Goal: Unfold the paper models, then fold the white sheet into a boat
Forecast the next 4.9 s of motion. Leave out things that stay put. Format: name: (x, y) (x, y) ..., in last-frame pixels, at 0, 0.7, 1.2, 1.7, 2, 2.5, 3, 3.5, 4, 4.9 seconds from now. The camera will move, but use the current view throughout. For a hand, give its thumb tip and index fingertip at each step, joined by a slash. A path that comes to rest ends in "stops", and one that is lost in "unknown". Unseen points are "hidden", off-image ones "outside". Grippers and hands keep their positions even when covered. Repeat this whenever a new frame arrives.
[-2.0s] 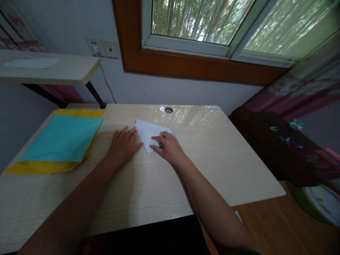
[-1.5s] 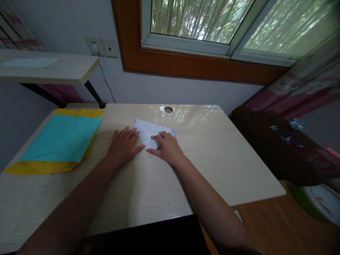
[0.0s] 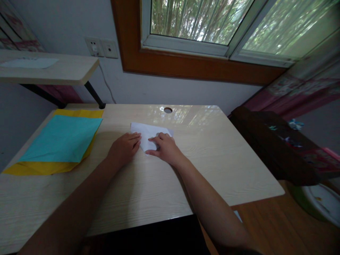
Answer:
left hand: (140, 142)/(143, 138) (136, 141)/(137, 134) (145, 148)/(147, 139) (140, 144)/(140, 137) (137, 142)/(136, 135) (136, 140)/(136, 132) (141, 143)/(144, 140) (144, 146)/(148, 142) (143, 146)/(147, 139) (136, 140)/(137, 133)
right hand: (147, 154)/(150, 140) (147, 153)/(149, 140) (153, 144)/(149, 140) (152, 145)/(149, 140) (152, 145)/(149, 140) (152, 145)/(149, 140) (151, 148)/(146, 145) (153, 144)/(148, 141) stops

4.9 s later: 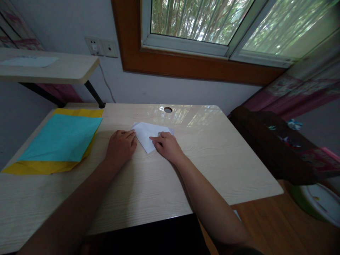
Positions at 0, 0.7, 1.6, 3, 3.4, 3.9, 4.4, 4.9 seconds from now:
left hand: (136, 139)/(137, 133) (141, 143)/(144, 137) (145, 147)/(149, 139) (140, 141)/(140, 134) (139, 140)/(139, 133) (139, 141)/(139, 133) (143, 144)/(146, 137) (145, 146)/(148, 138)

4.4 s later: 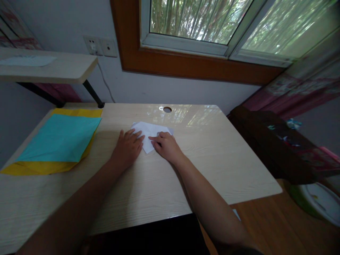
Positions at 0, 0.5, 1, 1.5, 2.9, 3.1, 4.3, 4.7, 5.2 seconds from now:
left hand: (142, 144)/(146, 137) (144, 146)/(147, 138) (142, 144)/(143, 135) (142, 143)/(140, 133) (145, 147)/(146, 138) (145, 147)/(148, 138) (141, 143)/(142, 133) (138, 141)/(138, 132) (144, 146)/(145, 136)
right hand: (153, 142)/(149, 138) (153, 142)/(150, 138) (154, 142)/(150, 138) (153, 143)/(149, 138) (151, 144)/(149, 138) (151, 144)/(149, 138) (148, 146)/(146, 137) stops

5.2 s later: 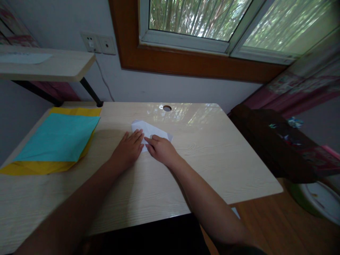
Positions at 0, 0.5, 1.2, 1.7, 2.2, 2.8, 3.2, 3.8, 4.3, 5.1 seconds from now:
left hand: (143, 145)/(144, 136) (141, 142)/(140, 132) (137, 139)/(136, 129) (131, 135)/(127, 122) (127, 134)/(127, 124) (126, 135)/(128, 126) (128, 132)/(124, 133) (126, 135)/(129, 133) (127, 136)/(129, 132) (125, 138)/(129, 137)
right hand: (147, 145)/(144, 138) (147, 146)/(144, 138) (147, 146)/(145, 138) (149, 146)/(145, 140) (148, 146)/(146, 147) (171, 129)/(169, 125) (165, 130)/(163, 132) (163, 135)/(161, 133) (163, 137)/(161, 132) (164, 138)/(161, 137)

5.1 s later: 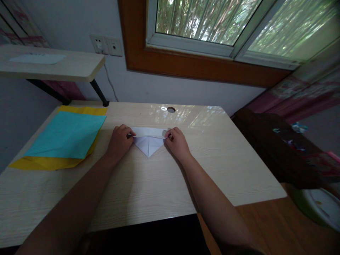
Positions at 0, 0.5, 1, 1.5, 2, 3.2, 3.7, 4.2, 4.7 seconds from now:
left hand: (131, 137)/(134, 136) (133, 135)/(135, 136) (134, 136)/(135, 129) (134, 134)/(136, 131) (141, 140)/(145, 136) (141, 140)/(146, 138) (136, 135)/(140, 133) stops
right hand: (169, 139)/(166, 138) (168, 138)/(165, 139) (162, 138)/(163, 134) (163, 138)/(161, 135) (158, 142)/(153, 138) (164, 142)/(154, 136) (155, 149)/(151, 139) (153, 150)/(151, 137) (152, 151)/(151, 138)

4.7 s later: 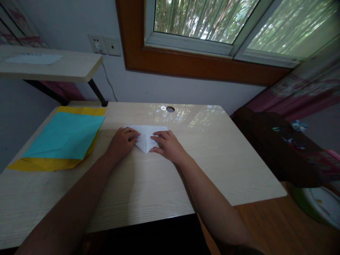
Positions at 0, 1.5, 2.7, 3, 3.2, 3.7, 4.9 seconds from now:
folded white paper: (146, 137) (150, 131) (148, 134) (147, 136) (147, 140) (146, 142) (148, 136)
left hand: (137, 137)/(140, 135) (136, 131)/(135, 129) (134, 129)/(132, 124) (139, 134)/(137, 126) (142, 139)/(141, 133) (142, 139)/(140, 142) (135, 130)/(132, 131)
right hand: (151, 151)/(150, 138) (165, 131)/(164, 131) (167, 130)/(170, 130) (166, 131)/(166, 129) (160, 136)/(160, 131) (158, 138)/(159, 135) (167, 131)/(171, 129)

